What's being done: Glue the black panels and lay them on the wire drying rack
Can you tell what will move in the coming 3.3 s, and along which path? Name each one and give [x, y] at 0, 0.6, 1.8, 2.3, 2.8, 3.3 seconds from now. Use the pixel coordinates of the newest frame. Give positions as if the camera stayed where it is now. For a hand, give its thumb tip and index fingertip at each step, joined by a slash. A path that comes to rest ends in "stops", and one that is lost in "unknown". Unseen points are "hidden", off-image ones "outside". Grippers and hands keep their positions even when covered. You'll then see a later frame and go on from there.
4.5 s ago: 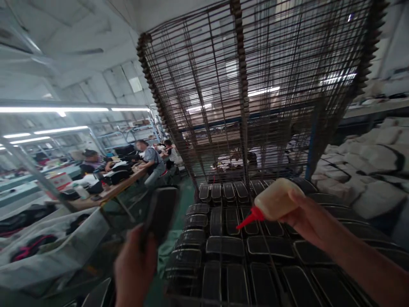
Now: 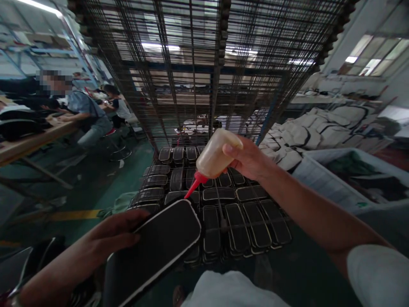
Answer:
black panel with white edging: [155, 251] [152, 248] [145, 242] [147, 237] [145, 241] [146, 242]
glue bottle with red nozzle: [215, 157] [214, 160] [214, 169] [210, 164] [204, 175] [199, 194]
left hand: [145, 230]/[148, 218] [141, 238]/[150, 221] [135, 232]/[139, 217] [141, 232]/[141, 221] [144, 232]/[142, 220] [146, 229]/[144, 216]
right hand: [224, 146]/[215, 145] [219, 151]/[214, 148] [220, 158]/[216, 160] [217, 153]/[215, 158] [210, 164]/[209, 166] [202, 187]/[202, 180]

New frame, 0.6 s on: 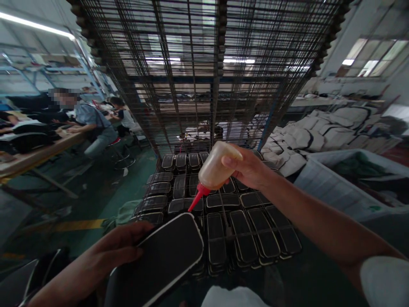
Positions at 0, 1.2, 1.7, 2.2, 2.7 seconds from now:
black panel with white edging: [158, 260] [150, 253] [152, 248] [150, 252] [151, 253]
glue bottle with red nozzle: [217, 169] [218, 177] [213, 172] [208, 183] [203, 203]
left hand: [147, 249]/[155, 231] [141, 243]/[144, 227] [146, 243]/[147, 231] [149, 242]/[147, 230] [152, 240]/[149, 226]
right hand: [222, 160]/[216, 156] [223, 167]/[219, 167] [219, 161]/[218, 166] [213, 173]/[212, 173] [206, 196]/[206, 188]

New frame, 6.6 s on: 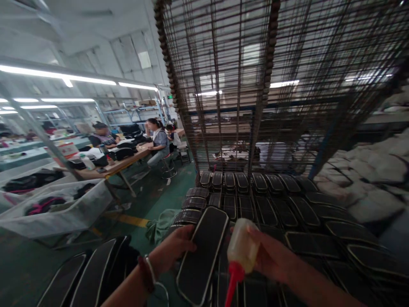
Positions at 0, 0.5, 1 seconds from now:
black panel with white edging: [203, 253] [200, 263] [200, 260]
glue bottle with red nozzle: [242, 250] [261, 199] [263, 202]
left hand: [198, 255]/[207, 239] [192, 259]/[198, 240] [195, 256]/[200, 239]
right hand: [247, 227]/[236, 233] [269, 190]/[263, 190] [271, 192]/[267, 193]

